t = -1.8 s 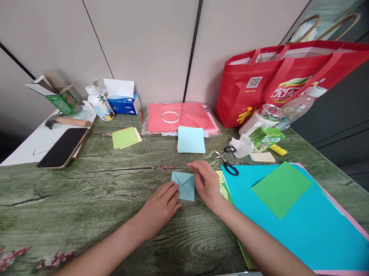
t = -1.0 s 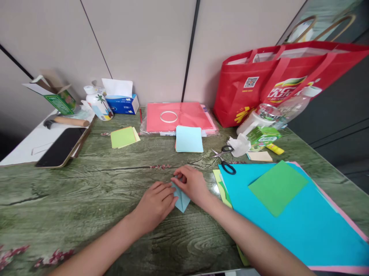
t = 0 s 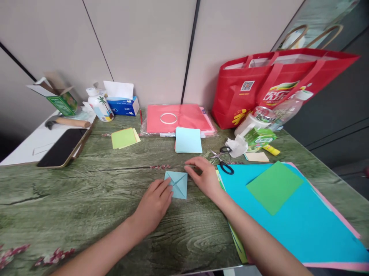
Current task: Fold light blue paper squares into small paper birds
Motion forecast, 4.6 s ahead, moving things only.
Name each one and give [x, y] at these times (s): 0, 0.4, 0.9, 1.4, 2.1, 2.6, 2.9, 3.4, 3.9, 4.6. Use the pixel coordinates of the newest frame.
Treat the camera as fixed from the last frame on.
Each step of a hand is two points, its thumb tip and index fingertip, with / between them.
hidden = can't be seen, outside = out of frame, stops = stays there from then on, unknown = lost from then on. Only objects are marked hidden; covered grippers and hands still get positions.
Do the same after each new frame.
folded light blue origami paper: [176, 185] [176, 188] [171, 178] [168, 172] [169, 174] stops
left hand: [171, 193]/[176, 189] [166, 184]/[173, 179] [169, 192]/[167, 177] [165, 183]/[165, 175] [168, 186]/[170, 186] [164, 184]/[168, 177] [174, 204]/[174, 192] stops
right hand: [186, 168]/[184, 166] [179, 181]/[173, 176] [174, 193]/[171, 180] [175, 188]/[171, 177] [177, 183]/[176, 183] [176, 180]/[172, 179] stops

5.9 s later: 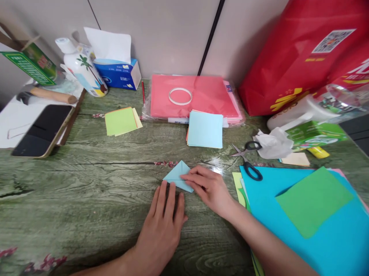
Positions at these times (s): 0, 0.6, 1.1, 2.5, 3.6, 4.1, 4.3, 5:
left hand: [186, 213]/[182, 195] [187, 216]/[182, 194] [187, 216]/[182, 195] [187, 218]/[182, 194] [189, 206]/[175, 184] [191, 231]/[185, 186] [190, 232]/[187, 187] [189, 236]/[188, 192]
right hand: [189, 181]/[179, 178] [189, 180]/[179, 178] [189, 181]/[179, 178] [188, 180]/[178, 178] [187, 180]/[180, 178] [190, 181]/[180, 178] [192, 184]/[181, 178] [201, 167]/[195, 159]

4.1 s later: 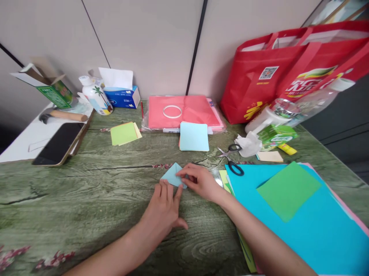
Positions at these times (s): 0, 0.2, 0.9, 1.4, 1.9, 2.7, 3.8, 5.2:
folded light blue origami paper: [174, 176] [174, 176] [181, 177] [181, 183] [181, 185] [178, 187] stops
left hand: [187, 225]/[180, 185] [186, 227]/[182, 186] [185, 229]/[183, 190] [176, 196]/[176, 185] [175, 196]/[180, 186] [177, 197]/[178, 181] stops
right hand: [184, 179]/[175, 177] [185, 181]/[175, 177] [192, 166]/[186, 159] [186, 175]/[180, 167] [187, 177]/[180, 170] [184, 185]/[172, 177] [182, 191]/[179, 194] [184, 193]/[183, 198]

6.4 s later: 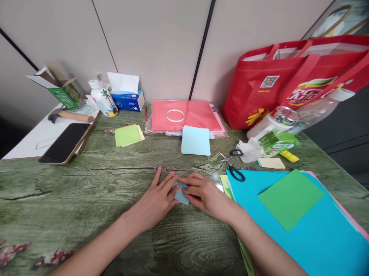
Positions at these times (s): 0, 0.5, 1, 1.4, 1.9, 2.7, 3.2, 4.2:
folded light blue origami paper: [181, 193] [182, 193] [181, 193] [181, 193] [181, 193] [181, 192] [181, 191] [177, 187]
left hand: [179, 200]/[181, 187] [180, 201]/[181, 187] [178, 202]/[180, 189] [177, 203]/[178, 194] [177, 202]/[180, 191] [177, 201]/[180, 190] [177, 200]/[180, 191] [177, 190]/[174, 191]
right hand: [185, 196]/[186, 202] [187, 187]/[175, 183] [186, 185]/[172, 176] [183, 185]/[171, 176] [183, 181]/[171, 171] [187, 185]/[181, 187] [202, 193]/[197, 201] [184, 185]/[189, 179]

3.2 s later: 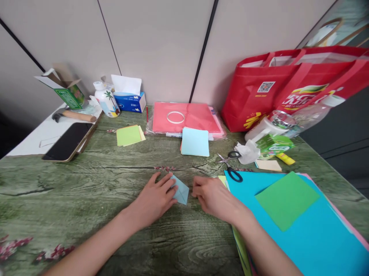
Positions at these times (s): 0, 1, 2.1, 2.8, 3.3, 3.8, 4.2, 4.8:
folded light blue origami paper: [180, 190] [176, 185] [174, 190] [176, 198] [177, 198] [177, 204] [178, 206] [182, 201]
left hand: [176, 199]/[179, 190] [176, 188]/[173, 190] [174, 187]/[174, 184] [176, 190]/[174, 186] [176, 190]/[174, 186] [178, 194]/[178, 190] [178, 194]/[178, 196] [180, 192]/[179, 193]
right hand: [200, 192]/[195, 201] [183, 184]/[188, 178] [179, 187]/[176, 182] [180, 189]/[178, 185] [180, 190]/[178, 187] [179, 194]/[178, 185] [179, 194]/[178, 190] [181, 190]/[180, 186]

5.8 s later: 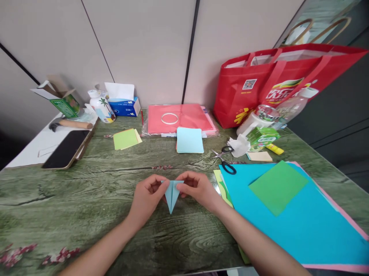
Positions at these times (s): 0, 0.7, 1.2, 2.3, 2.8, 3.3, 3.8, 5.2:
folded light blue origami paper: [172, 194] [169, 199] [170, 196] [172, 180] [166, 183] [163, 184] [163, 186] [168, 193]
left hand: [172, 183]/[170, 187] [174, 187]/[172, 192] [172, 189]/[173, 190] [177, 186]/[176, 188] [174, 184]/[173, 184] [171, 183]/[170, 181] [169, 185]/[167, 181] [175, 190]/[173, 188]
right hand: [175, 187]/[176, 185] [174, 188]/[180, 192] [174, 188]/[176, 191] [173, 188]/[178, 189] [174, 186]/[174, 185] [175, 189]/[173, 190] [178, 188]/[173, 190] [173, 186]/[174, 195]

